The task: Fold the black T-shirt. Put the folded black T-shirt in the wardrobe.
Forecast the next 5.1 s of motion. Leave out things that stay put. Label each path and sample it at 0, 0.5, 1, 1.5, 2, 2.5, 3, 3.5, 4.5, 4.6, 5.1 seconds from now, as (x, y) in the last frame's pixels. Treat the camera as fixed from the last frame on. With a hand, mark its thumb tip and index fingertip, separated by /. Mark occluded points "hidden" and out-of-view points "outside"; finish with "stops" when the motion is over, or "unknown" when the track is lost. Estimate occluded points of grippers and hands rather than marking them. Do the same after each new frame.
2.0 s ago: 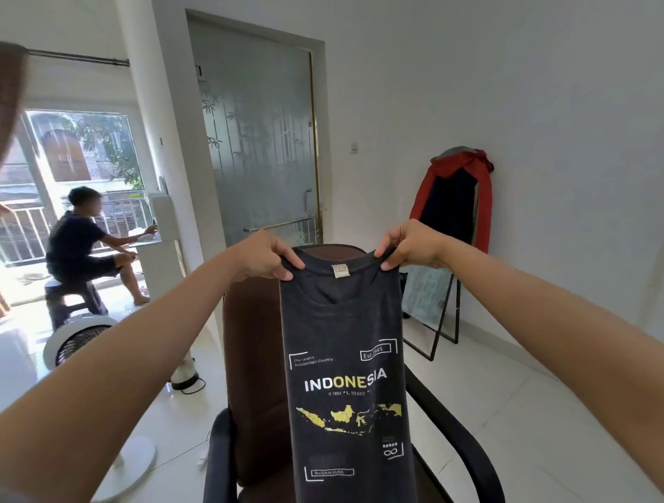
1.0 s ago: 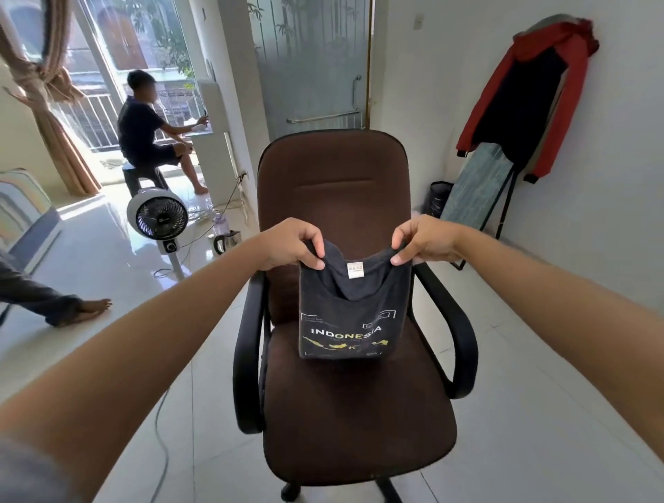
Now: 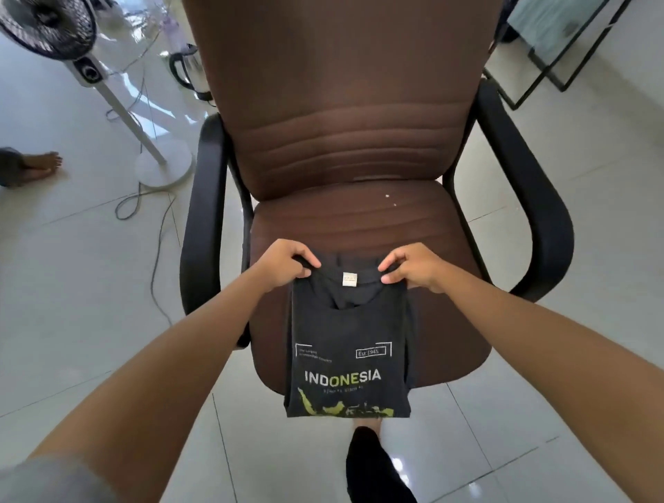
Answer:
black Indonesia T-shirt: (349, 340) (349, 330) (350, 327) (351, 328) (351, 329) (351, 330) (351, 331) (353, 317) hidden hidden hidden
left hand: (305, 273)/(316, 267) (315, 257)/(315, 245) (312, 261)/(305, 239) (308, 260)/(311, 242) (311, 274)/(305, 252) (312, 302)/(305, 283) (314, 292)/(314, 279) (308, 276)/(317, 254) unknown
right hand: (384, 284)/(382, 274) (374, 266)/(373, 257) (380, 267)/(382, 246) (387, 267)/(384, 248) (384, 270)/(392, 253) (397, 302)/(399, 297) (380, 292)/(380, 275) (405, 279)/(390, 255) unknown

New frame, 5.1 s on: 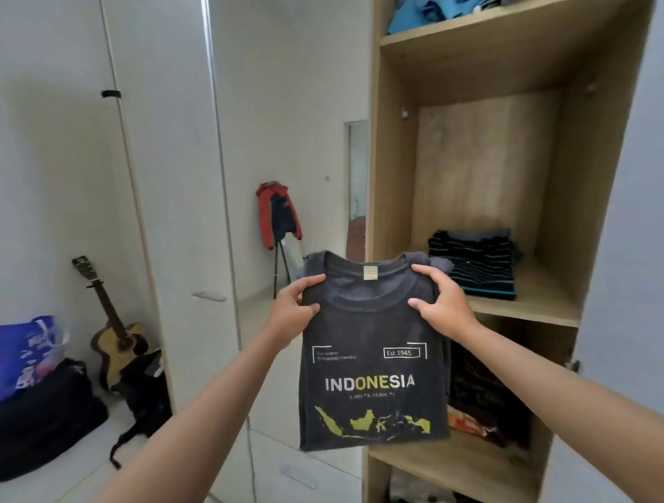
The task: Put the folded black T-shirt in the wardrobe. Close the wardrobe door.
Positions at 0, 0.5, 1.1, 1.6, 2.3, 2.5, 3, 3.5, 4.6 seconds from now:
black Indonesia T-shirt: (375, 353) (461, 253) (472, 252) (474, 281) (468, 268) (465, 263) (479, 271) (479, 271) hidden
white wardrobe door: (628, 311) (628, 311) (628, 311) (628, 311) (628, 311) (628, 311) (628, 311) (628, 311) (500, 283)
left hand: (317, 308)/(327, 278) (417, 212)/(422, 189) (437, 208)/(442, 189) (437, 247)/(444, 230) (454, 253)/(450, 239) (455, 261)/(451, 246) (616, 432)/(586, 360) unknown
right hand: (408, 300)/(410, 265) (503, 215)/(512, 185) (509, 209)/(513, 188) (499, 257)/(500, 242) (494, 261)/(512, 247) (493, 267)/(510, 248) (663, 381)/outside unknown

